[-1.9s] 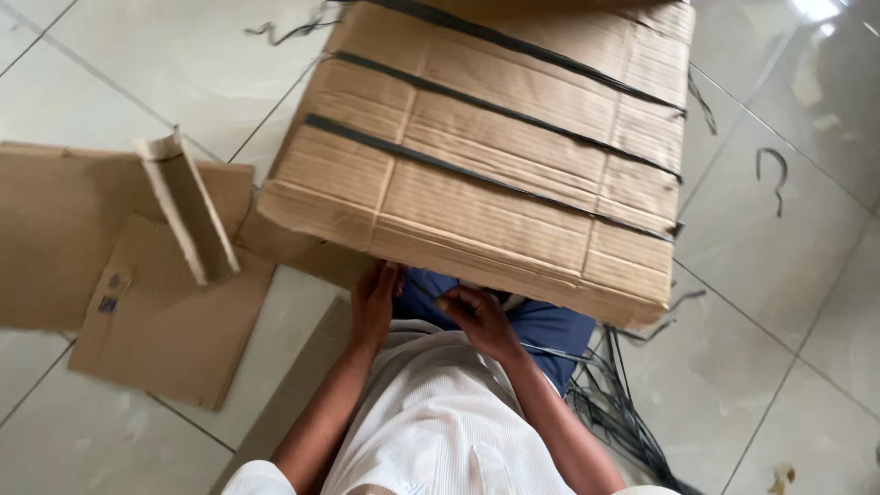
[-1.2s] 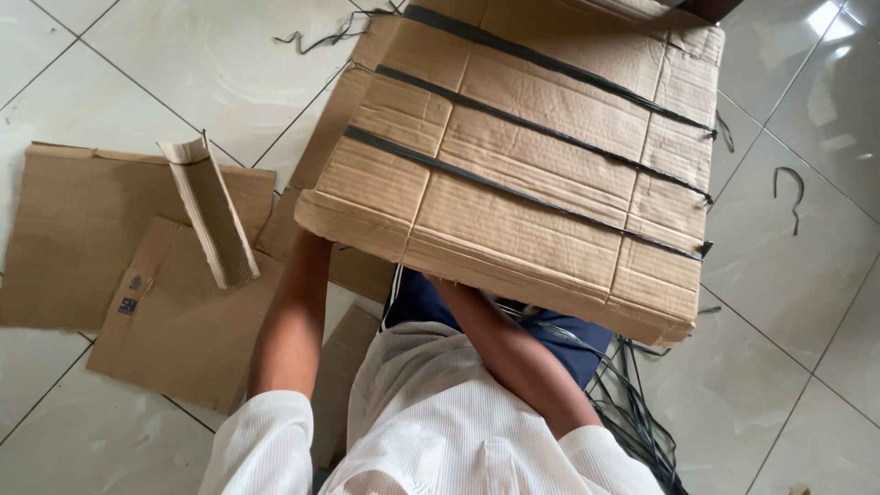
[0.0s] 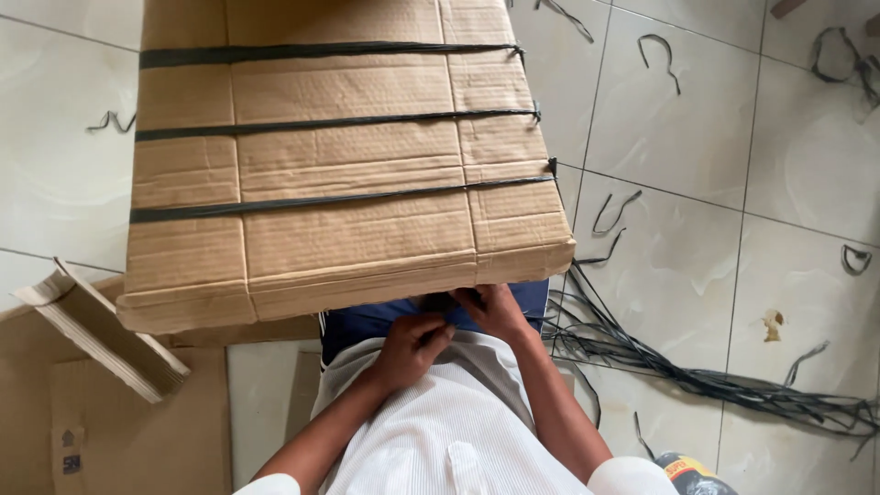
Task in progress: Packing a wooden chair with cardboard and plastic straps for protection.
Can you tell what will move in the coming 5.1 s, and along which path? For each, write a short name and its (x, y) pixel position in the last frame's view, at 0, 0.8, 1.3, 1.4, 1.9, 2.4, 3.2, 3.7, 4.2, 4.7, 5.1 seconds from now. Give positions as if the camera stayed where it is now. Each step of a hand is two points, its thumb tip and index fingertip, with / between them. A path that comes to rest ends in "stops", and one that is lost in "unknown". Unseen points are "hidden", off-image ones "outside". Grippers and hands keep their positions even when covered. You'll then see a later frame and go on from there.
black plastic strap: hidden hidden hidden hidden hidden hidden (583, 154) (585, 50) outside (298, 4) (319, 25)
left hand: (451, 332)/(441, 338) (393, 306)/(391, 298) (421, 314)/(429, 311) (415, 309)/(413, 312) (411, 307)/(413, 294) (412, 254)/(403, 235) (334, 308)/(315, 287) (84, 249)/(101, 270) outside outside outside
right hand: (457, 292)/(456, 279) (512, 292)/(506, 296) (495, 297)/(487, 298) (500, 294)/(492, 298) (493, 293)/(490, 304) (539, 245)/(534, 241) (576, 155)/(564, 154) (617, 36)/(609, 37) outside outside outside

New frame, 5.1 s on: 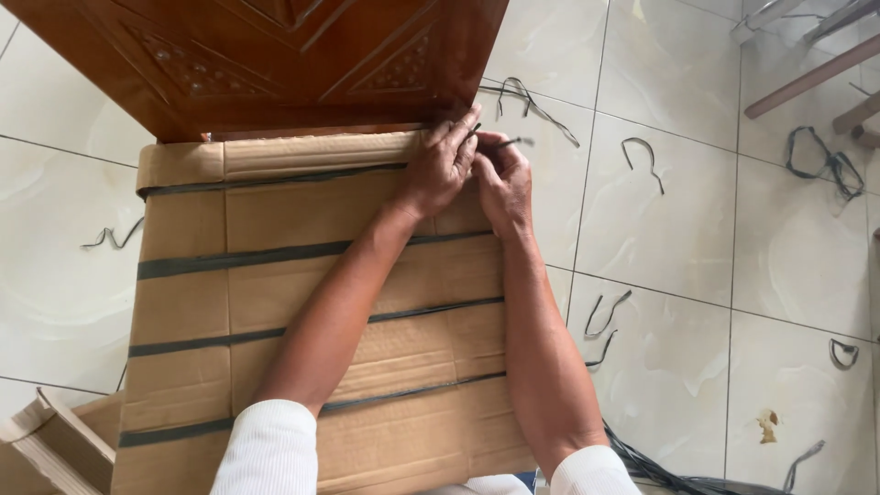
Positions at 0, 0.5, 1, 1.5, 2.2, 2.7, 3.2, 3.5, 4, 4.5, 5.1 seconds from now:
black plastic strap: (316, 176) (314, 171) (298, 170) (316, 151) (311, 155) (328, 149) (350, 148) (341, 159) (335, 164) (344, 163) (335, 165)
left hand: (477, 138)/(479, 101) (471, 149)/(479, 99) (423, 156)/(423, 136) (162, 167)/(160, 158) (127, 178)/(142, 163) (147, 172)/(148, 151) (197, 148)/(204, 138) (461, 169)/(469, 140) (501, 165)/(496, 160) (510, 149)/(499, 154) (505, 155)/(509, 154)
right hand: (475, 148)/(472, 138) (469, 142)/(469, 138) (504, 127)/(498, 138) (476, 135)/(475, 144) (463, 133)/(462, 147) (529, 124)/(522, 136) (564, 128)/(551, 136) (566, 131)/(554, 143) (558, 128)/(558, 133) (525, 135)/(540, 131) (539, 135)/(538, 121)

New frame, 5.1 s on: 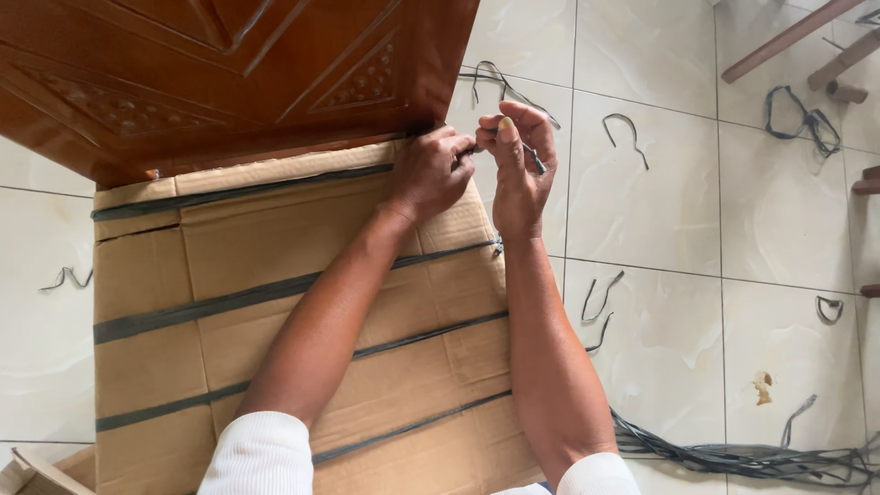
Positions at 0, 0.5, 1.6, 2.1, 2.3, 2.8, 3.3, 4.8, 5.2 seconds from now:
left hand: (472, 147)/(476, 145) (473, 141)/(467, 148) (452, 153)/(463, 107) (475, 182)/(490, 117) (481, 170)/(493, 156) (453, 122)/(457, 143) (457, 123)/(451, 147) (465, 156)/(453, 156) (466, 145)/(457, 142)
right hand: (505, 127)/(503, 109) (496, 136)/(488, 123) (466, 161)/(470, 161) (480, 149)/(469, 161) (481, 149)/(472, 159) (476, 149)/(473, 156) (465, 158)/(478, 152) (478, 143)/(490, 157) (469, 159)/(459, 154)

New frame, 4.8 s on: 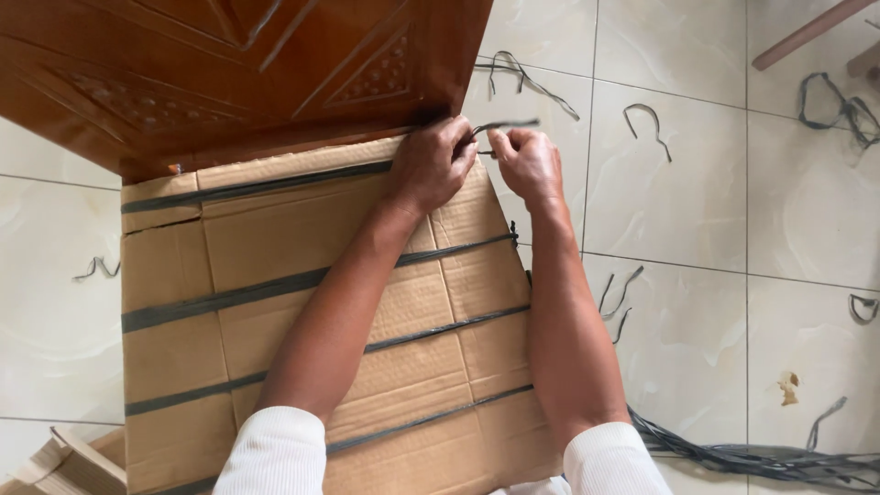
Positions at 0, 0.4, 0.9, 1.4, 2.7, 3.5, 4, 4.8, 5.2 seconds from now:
left hand: (479, 144)/(467, 143) (481, 132)/(471, 129) (464, 145)/(480, 129) (474, 142)/(473, 137) (471, 138)/(472, 132) (465, 138)/(475, 127) (480, 143)/(471, 142) (471, 131)/(464, 129) (478, 133)/(473, 132)
right hand: (493, 131)/(504, 146) (483, 148)/(473, 142) (482, 139)/(473, 150) (488, 136)/(487, 142) (478, 144)/(483, 143) (487, 152)/(491, 126) (500, 128)/(495, 131) (486, 153)/(486, 154) (483, 151)/(484, 156)

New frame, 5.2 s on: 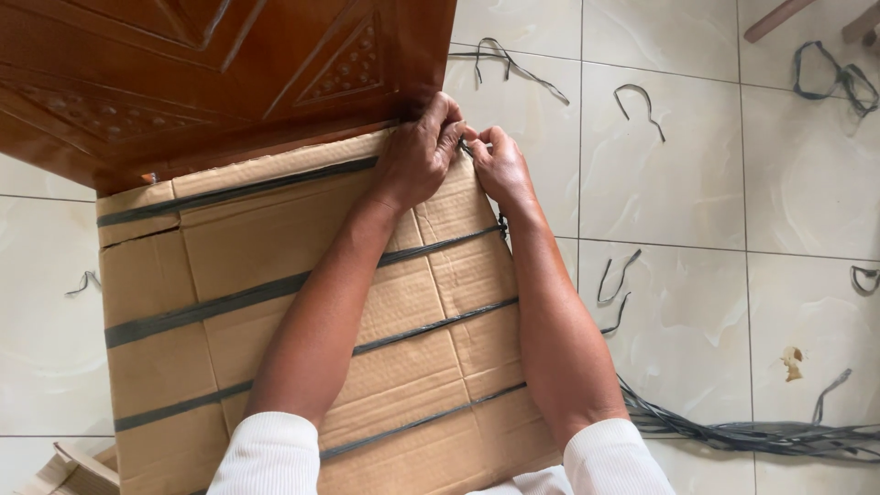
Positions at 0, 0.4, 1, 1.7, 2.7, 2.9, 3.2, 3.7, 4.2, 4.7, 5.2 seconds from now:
black plastic strap: (278, 183) (279, 181) (279, 196) (261, 193) (304, 145) stops
left hand: (461, 121)/(456, 120) (463, 118)/(457, 120) (460, 120)/(453, 126) (475, 132)/(455, 128) (423, 255)/(418, 230) (463, 417)/(469, 388) (467, 410)/(485, 383) (479, 426)/(491, 405) (514, 462)/(521, 448) (471, 430)/(471, 424) (480, 433)/(479, 428)
right hand: (472, 138)/(474, 142) (472, 136)/(477, 149) (479, 132)/(476, 139) (482, 127)/(485, 130) (524, 239)/(530, 235) (527, 340)/(540, 315) (540, 358)/(549, 328) (558, 420)/(587, 392) (587, 457)/(594, 446) (541, 430)/(545, 425) (519, 440)/(514, 407)

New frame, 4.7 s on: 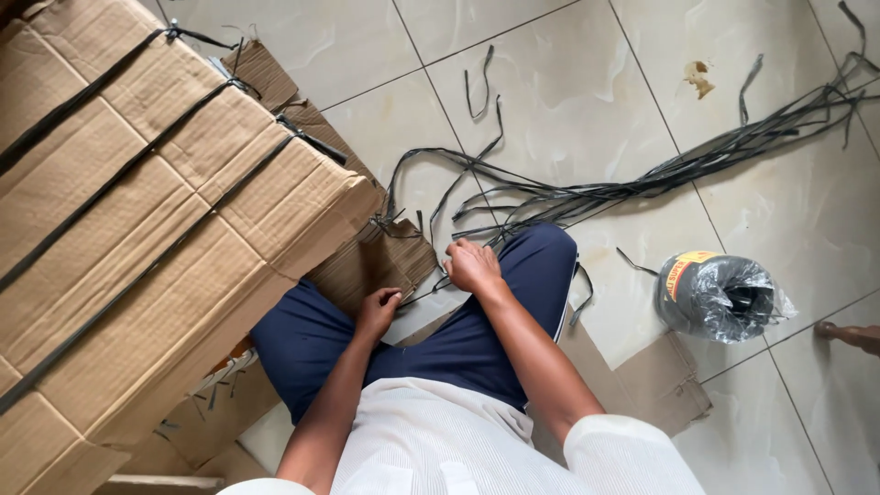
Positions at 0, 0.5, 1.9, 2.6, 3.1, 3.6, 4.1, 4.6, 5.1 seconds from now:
black plastic strap: hidden hidden (429, 250) (425, 253) (407, 264) (334, 338) (203, 443) outside (312, 359)
left hand: (399, 295)/(400, 291) (402, 293)/(403, 290) (400, 254)/(404, 248) (403, 273)/(381, 254) (401, 294)/(393, 279) (338, 331)/(344, 324) outside outside outside
right hand: (446, 260)/(451, 254) (446, 282)/(434, 257) (449, 240)/(450, 241) (445, 264)/(441, 239) (426, 264)/(421, 257) (344, 352)/(337, 346) (299, 360)/(293, 348) (290, 281)/(279, 268) (384, 205)/(377, 195)

